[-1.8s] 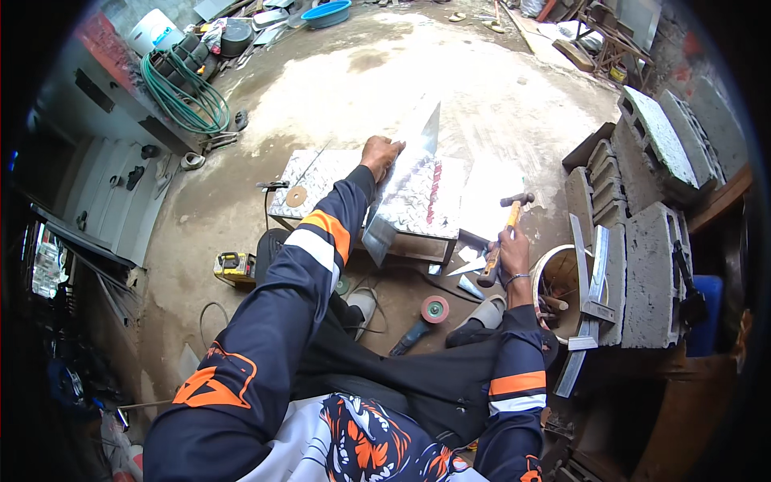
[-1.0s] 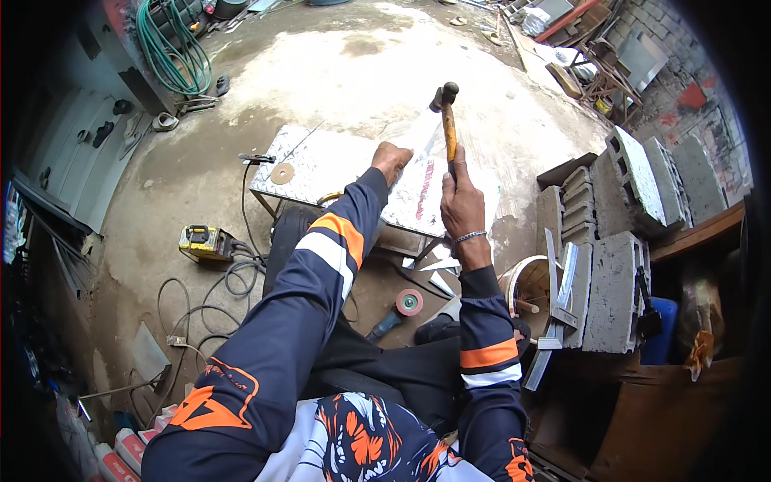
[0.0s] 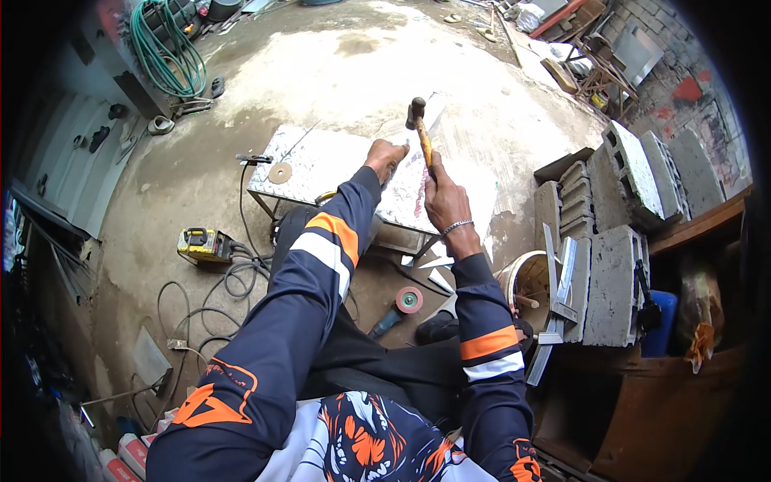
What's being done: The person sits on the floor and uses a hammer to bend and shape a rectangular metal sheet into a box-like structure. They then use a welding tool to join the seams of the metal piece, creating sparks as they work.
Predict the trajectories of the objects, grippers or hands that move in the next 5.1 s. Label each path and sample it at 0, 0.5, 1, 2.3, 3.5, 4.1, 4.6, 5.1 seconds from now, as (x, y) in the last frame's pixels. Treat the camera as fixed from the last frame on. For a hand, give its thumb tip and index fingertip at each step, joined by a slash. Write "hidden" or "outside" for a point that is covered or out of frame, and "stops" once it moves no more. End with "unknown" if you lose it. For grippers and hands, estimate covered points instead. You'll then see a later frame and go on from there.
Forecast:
ball-peen hammer with yellow handle: (425, 145) (435, 144) (478, 202) (532, 259) (529, 261) (463, 197) (459, 184) (458, 188)
folded sheet-metal tray: (410, 154) (418, 155) (415, 151) (415, 196) (421, 156) (411, 169) (413, 193) (415, 198)
left hand: (409, 146)/(401, 157) (414, 146)/(406, 158) (414, 153)/(403, 158) (368, 183)/(366, 181) (442, 199)/(441, 198) (432, 220)/(436, 212) (412, 195)/(427, 149) (418, 171)/(427, 168)
right hand: (431, 179)/(439, 148) (439, 175)/(446, 148) (475, 230)/(485, 211) (529, 251)/(533, 252) (522, 255)/(533, 251) (432, 223)/(453, 208) stops

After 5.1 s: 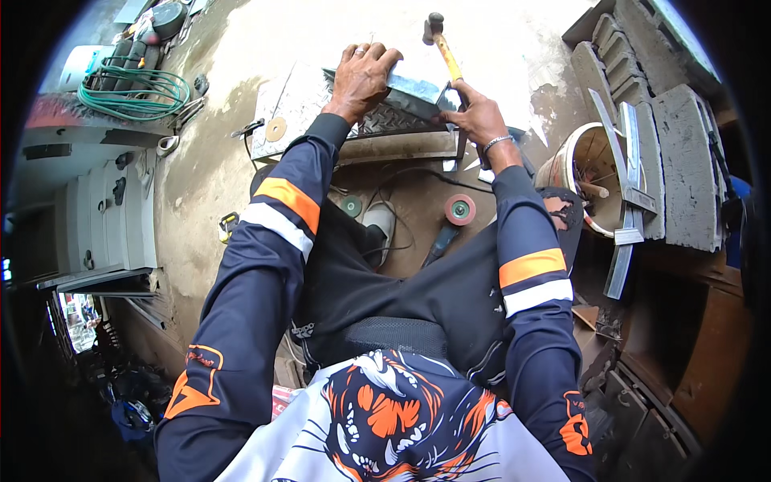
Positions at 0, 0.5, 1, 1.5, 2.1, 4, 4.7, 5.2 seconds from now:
ball-peen hammer with yellow handle: (452, 66) (463, 59) (481, 101) (502, 104) (507, 101) (515, 108) (547, 72) outside
folded sheet-metal tray: (404, 96) (400, 91) (417, 80) (423, 75) (418, 68) (414, 31) outside (325, 0)
left hand: (391, 66)/(401, 58) (398, 47)/(406, 41) (412, 68)/(413, 44) (391, 106)/(386, 96) (398, 111)/(384, 86) (435, 65)/(413, 52) outside/(375, 7) (360, 17)/(347, 28)
right hand: (434, 117)/(450, 88) (434, 99)/(453, 80) (455, 57)/(461, 74) (496, 49)/(487, 75) (497, 43)/(485, 70) (530, 53)/(501, 80) (522, 96)/(549, 67) (441, 75)/outside

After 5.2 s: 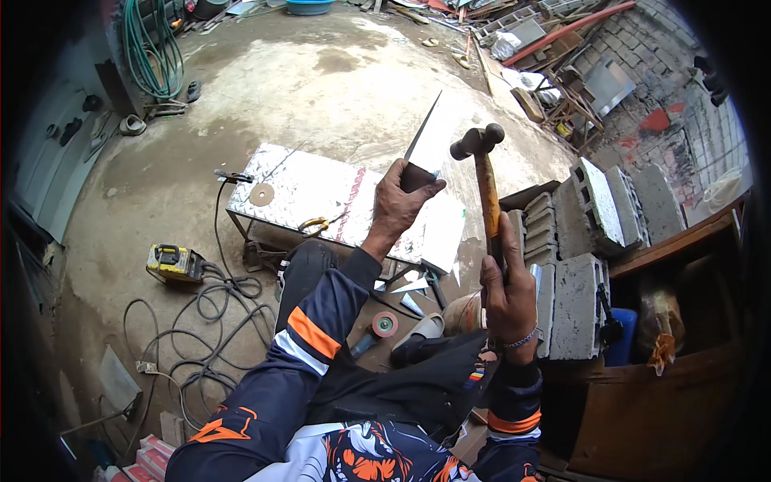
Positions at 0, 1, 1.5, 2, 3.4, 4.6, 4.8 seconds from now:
ball-peen hammer with yellow handle: (489, 205) (494, 186) (461, 273) (392, 224) hidden (355, 310) (349, 312)
folded sheet-metal tray: (426, 154) (432, 155) (401, 156) (351, 136) (366, 153) (359, 200) (352, 199)
left hand: (443, 186)/(422, 181) (450, 187)/(432, 181) (404, 145)/(389, 142) (395, 176)/(370, 151) (396, 183)/(376, 163) (404, 244)/(404, 235) (397, 252)/(397, 240)
right hand: (492, 261)/(510, 217) (503, 234)/(512, 189) (457, 294)/(465, 275) (392, 247)/(399, 226) (319, 228)/(336, 208) (345, 322)/(356, 317) (335, 331)/(345, 321)

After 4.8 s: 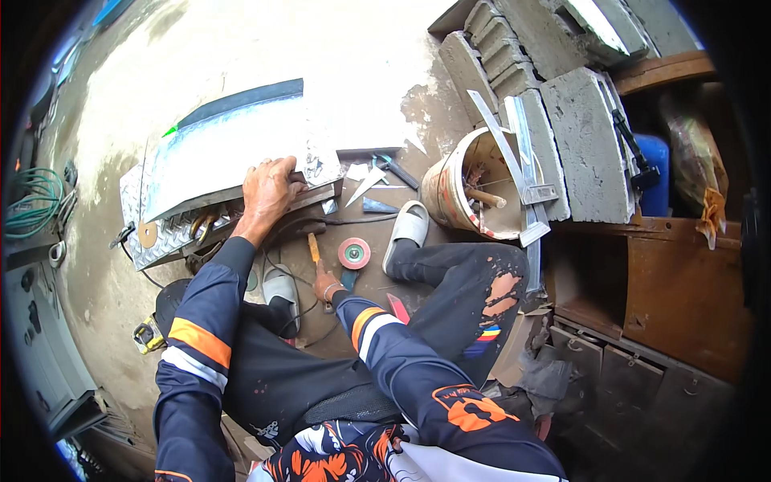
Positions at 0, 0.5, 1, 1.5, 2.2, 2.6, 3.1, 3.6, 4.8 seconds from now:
ball-peen hammer with yellow handle: (316, 253) (316, 270) stops
folded sheet-metal tray: (229, 151) (238, 147) (246, 137) (236, 150) stops
green and black electrode holder: (398, 171) (398, 171) (398, 171) (393, 168) (390, 171) (423, 155) (445, 214) (370, 208) (326, 206)
thin welding rod: (143, 181) (143, 181) (143, 181) (143, 181) (143, 181) (143, 181) (143, 180) (143, 178) (99, 133)
left hand: (301, 186)/(289, 175) (303, 180)/(294, 173) (282, 195)/(274, 170) (258, 208)/(252, 184) (282, 176)/(277, 153) (272, 166)/(265, 145) (209, 223)/(201, 205) (145, 226)/(146, 221) (106, 180)/(107, 180)
right hand: (315, 282)/(319, 263) (356, 224)/(359, 235) (384, 207)/(382, 211) (397, 182)/(408, 169) (397, 186)/(400, 174) (420, 164)/(413, 161) (510, 215)/(427, 165) (380, 214)/(362, 192) (344, 231)/(332, 191)

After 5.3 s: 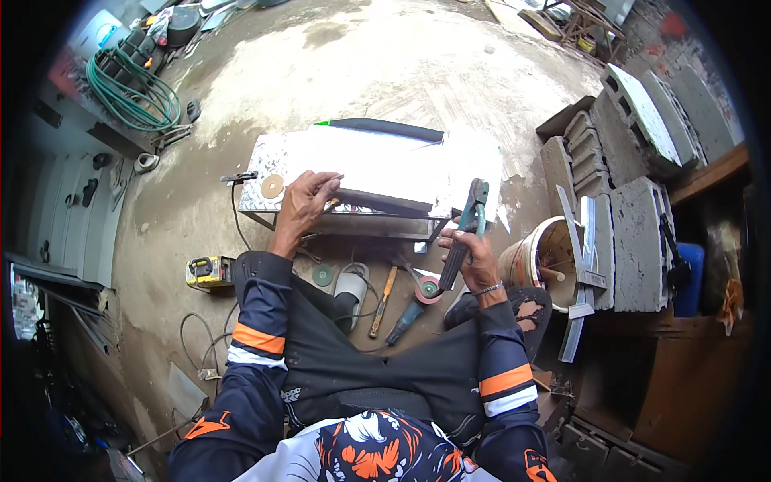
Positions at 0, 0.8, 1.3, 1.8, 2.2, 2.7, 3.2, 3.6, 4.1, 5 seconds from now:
green and black electrode holder: (467, 225) (461, 248) (454, 254) (456, 264) (527, 275) (503, 269) (473, 246) (467, 247) (467, 249) (416, 260)
thin welding rod: (335, 181) (328, 194) (312, 179) (334, 166) (525, 171) hidden hidden hidden hidden (389, 237)
left hand: (336, 183)/(337, 177) (332, 205)/(332, 189) (330, 203)/(329, 184) (344, 189)/(347, 168) (401, 174)/(418, 125) (392, 203)/(387, 175) (387, 212)/(385, 192) (390, 213)/(386, 194) (393, 210)/(388, 190) (356, 198)/(348, 176)
right hand: (461, 231)/(456, 222) (458, 266)/(446, 252) (452, 271)/(441, 257) (452, 279)/(443, 261) (524, 260)/(535, 261) (495, 271)/(520, 251) (472, 258)/(486, 237) (467, 260)/(479, 238) (469, 261)/(481, 237) (420, 272)/(426, 241)

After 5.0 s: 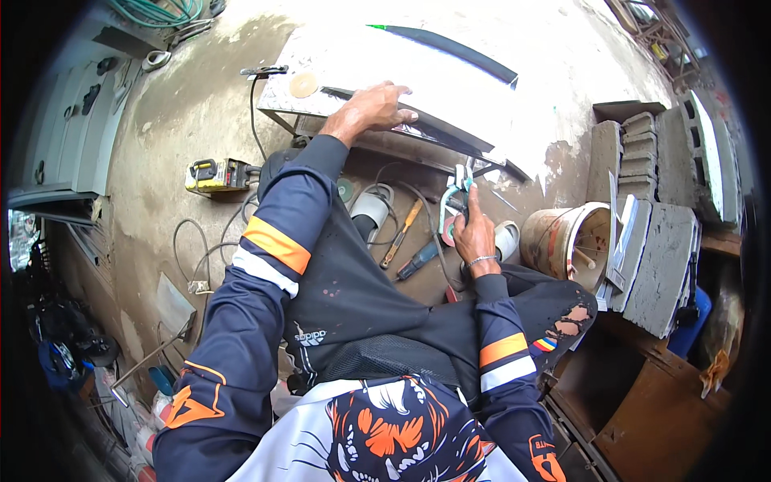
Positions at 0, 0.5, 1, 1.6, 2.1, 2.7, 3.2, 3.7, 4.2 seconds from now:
green and black electrode holder: (461, 201) (460, 197) (456, 201) (472, 208) (473, 208) (476, 211) (473, 208) (476, 209) (489, 221)
thin welding rod: (434, 167) (430, 164) (429, 168) hidden hidden hidden hidden hidden (462, 176)
left hand: (412, 116)/(406, 90) (400, 114)/(392, 90) (399, 115)/(391, 90) (402, 114)/(396, 89) (403, 114)/(396, 90) (407, 115)/(400, 91) (406, 115)/(400, 91) (407, 115)/(401, 91) (430, 114)/(428, 91)
right hand: (462, 216)/(476, 185) (460, 212)/(473, 182) (457, 215)/(473, 190) (469, 217)/(486, 198) (471, 217)/(489, 201) (472, 219)/(489, 204) (468, 218)/(485, 203) (470, 217)/(488, 201) (480, 226)/(492, 213)

